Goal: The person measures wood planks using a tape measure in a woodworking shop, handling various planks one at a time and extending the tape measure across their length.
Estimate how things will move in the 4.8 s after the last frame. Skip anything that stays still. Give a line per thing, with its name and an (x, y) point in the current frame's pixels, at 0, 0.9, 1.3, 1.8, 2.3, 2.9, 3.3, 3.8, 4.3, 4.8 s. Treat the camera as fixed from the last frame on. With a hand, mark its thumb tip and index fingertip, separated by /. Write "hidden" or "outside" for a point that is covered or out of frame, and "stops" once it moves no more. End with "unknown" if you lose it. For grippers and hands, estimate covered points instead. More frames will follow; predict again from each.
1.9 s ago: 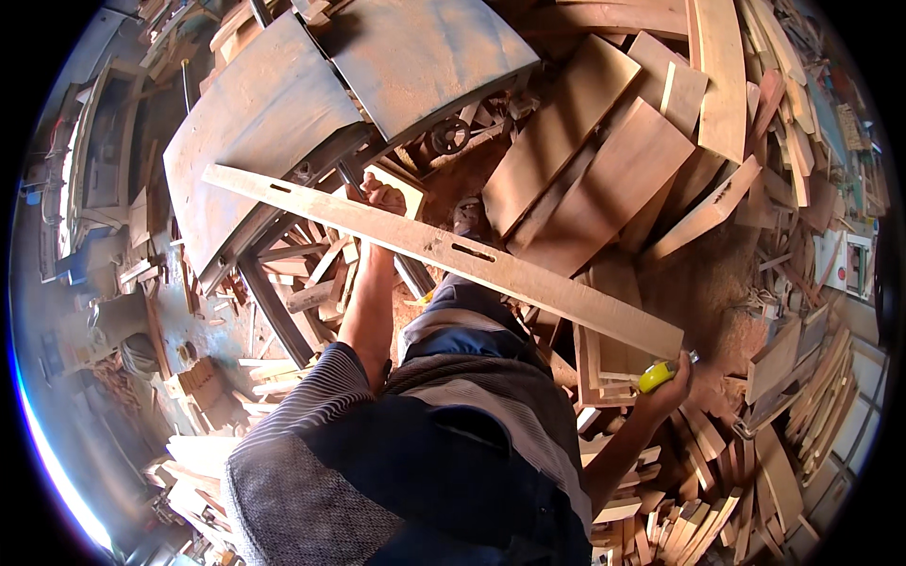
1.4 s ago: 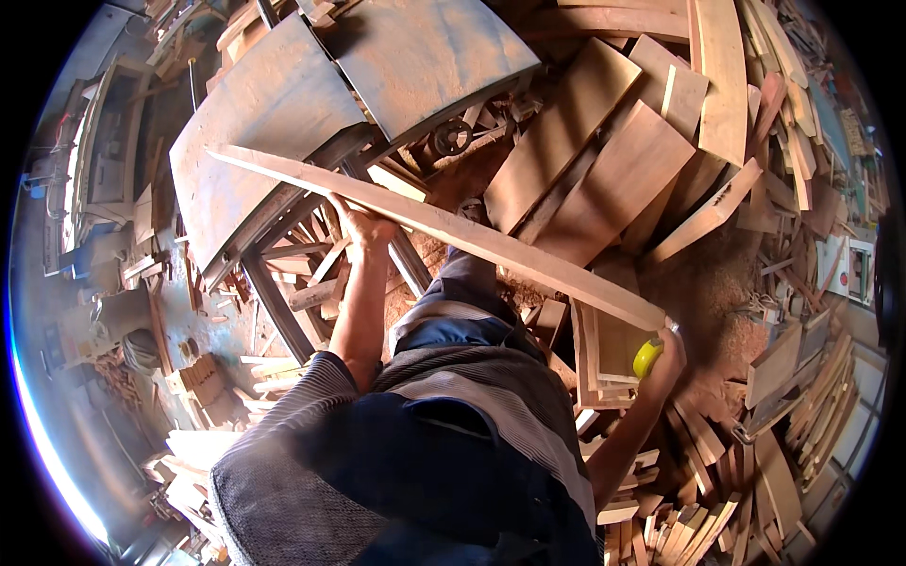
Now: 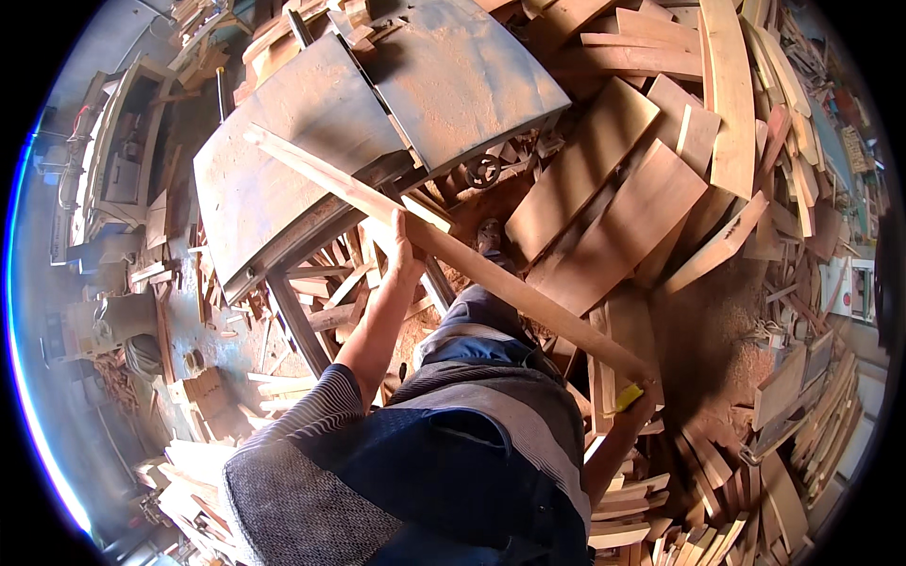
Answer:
long wooden plank with slots: (432, 239) (425, 245) (440, 258) (474, 260) (468, 268) (462, 271) (467, 273) (468, 265) (422, 236) (387, 235)
yellow tape measure: (628, 396) (610, 411) (610, 415) (583, 410) (575, 398) (501, 435) (501, 438) (511, 434) (611, 424) (609, 382)
left hand: (394, 213)/(401, 213) (394, 214)/(406, 217) (406, 224)/(417, 223) (415, 219)/(430, 219) (409, 223)/(424, 220) (372, 209)/(388, 204) (370, 206)/(389, 202) (381, 203)/(402, 202) (414, 220)/(423, 217) (404, 227)/(393, 225)
right hand: (646, 381)/(642, 379) (628, 395)/(621, 389) (628, 397)/(623, 393) (615, 392)/(620, 386) (610, 372)/(615, 379) (541, 423)/(532, 423) (539, 426)/(527, 428) (548, 422)/(542, 420) (645, 413)/(644, 405) (636, 356)/(628, 354)

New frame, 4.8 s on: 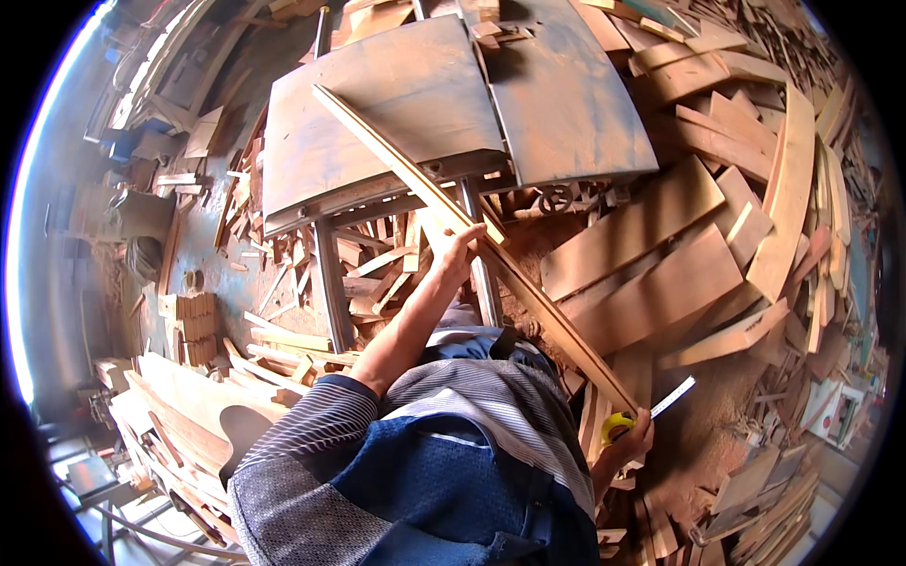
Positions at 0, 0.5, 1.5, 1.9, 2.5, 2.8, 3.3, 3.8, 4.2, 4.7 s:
long wooden plank with slots: (464, 229) (415, 194) (393, 179) (378, 207) (384, 220) (395, 207) (389, 203) (396, 207) stops
yellow tape measure: (617, 427) (591, 366) (564, 310) (563, 335) (573, 342) (579, 344) (525, 324) (596, 355) (597, 350) (590, 349)
metal sliding saw table: (382, 116) (382, 116) (375, 140) (379, 175) (393, 184) stops
left hand: (481, 228)/(469, 221) (416, 187)/(417, 194) (374, 219)/(366, 227) (370, 224)/(375, 234) (373, 221)/(388, 221) (390, 206)/(397, 216) (464, 249)/(468, 252) (424, 228)/(423, 234) (424, 217)/(421, 226) (423, 216)/(419, 223)
right hand: (647, 411)/(640, 407) (615, 341)/(610, 341) (583, 279)/(579, 281) (578, 302)/(572, 306) (587, 311)/(577, 318) (595, 311)/(589, 314) (513, 288)/(518, 302) (586, 322)/(588, 327) (594, 317)/(599, 320) (586, 317)/(590, 322)

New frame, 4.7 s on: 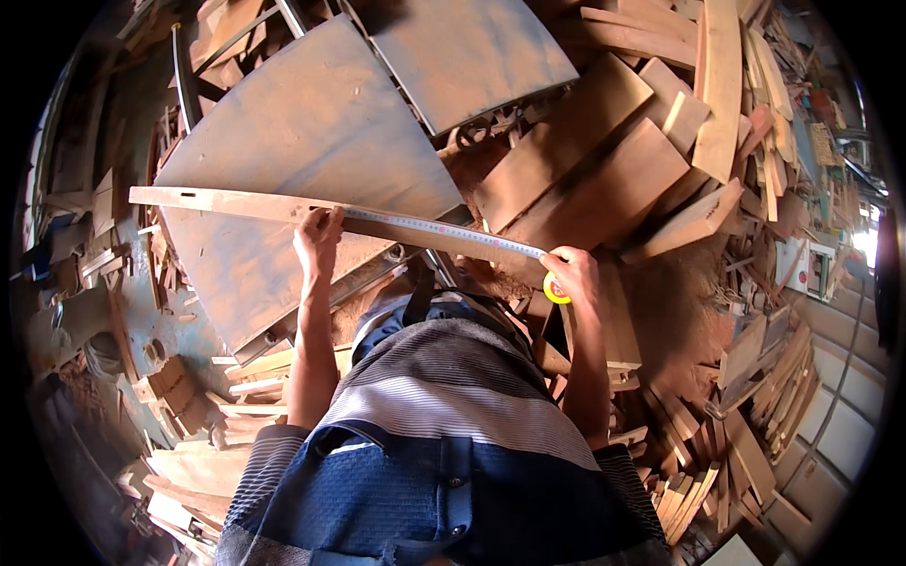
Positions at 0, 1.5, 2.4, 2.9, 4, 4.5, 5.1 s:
long wooden plank with slots: (309, 212) (308, 208) (306, 208) (305, 205) (310, 208) (322, 215) (332, 220)
yellow tape measure: (558, 287) (560, 286) (555, 291) (564, 295) (553, 281) (514, 302) (508, 299)
left hand: (339, 208)/(337, 215) (345, 213)/(337, 215) (346, 215)/(337, 211) (358, 229)/(352, 226) (243, 230)/(269, 199) (247, 224)/(270, 210) (259, 224)/(273, 222)
right hand: (545, 257)/(549, 259) (547, 254)/(552, 256) (543, 262)/(547, 262) (551, 264)/(554, 266) (549, 251)/(549, 250) (507, 288)/(505, 284) (499, 288)/(499, 285)

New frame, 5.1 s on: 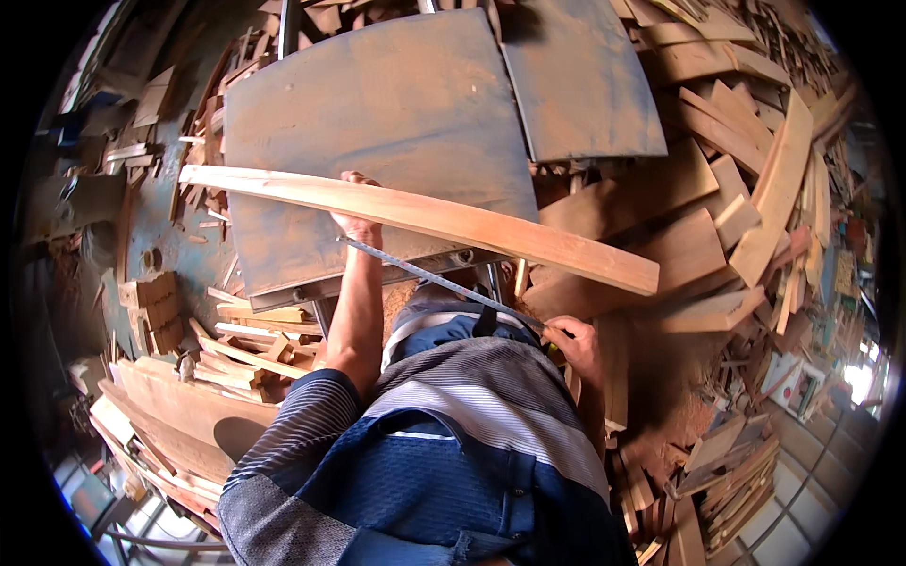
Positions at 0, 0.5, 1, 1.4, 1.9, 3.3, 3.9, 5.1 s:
long wooden plank with slots: (403, 209) (376, 203) (377, 208) (376, 198) (420, 190) (400, 178) stops
yellow tape measure: (552, 344) (565, 336) (579, 334) (580, 321) (624, 294) (551, 306) (567, 256) (551, 324)
left hand: (327, 186)/(342, 189) (331, 192)/(352, 184) (330, 200)/(355, 189) (344, 182)/(363, 185) (428, 179)/(435, 187) (400, 202)/(415, 211) (317, 181)/(330, 196) (328, 172)/(301, 205)
right hand: (549, 332)/(547, 328) (566, 318)/(566, 312) (581, 312)/(580, 307) (583, 297)/(582, 298) (627, 263)/(627, 263) (538, 277)/(541, 277) (552, 224)/(559, 228) (547, 300)/(541, 307)

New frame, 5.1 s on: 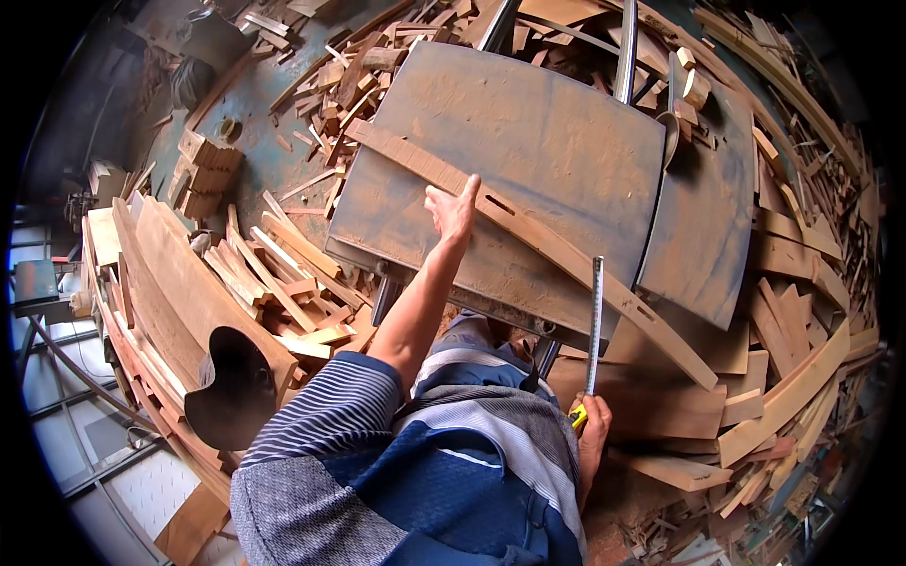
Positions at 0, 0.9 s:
long wooden plank with slots: (521, 224) (481, 209)
left hand: (475, 183)/(428, 192) (432, 181)/(447, 170)
right hand: (587, 396)/(578, 399) (598, 427)/(591, 419)

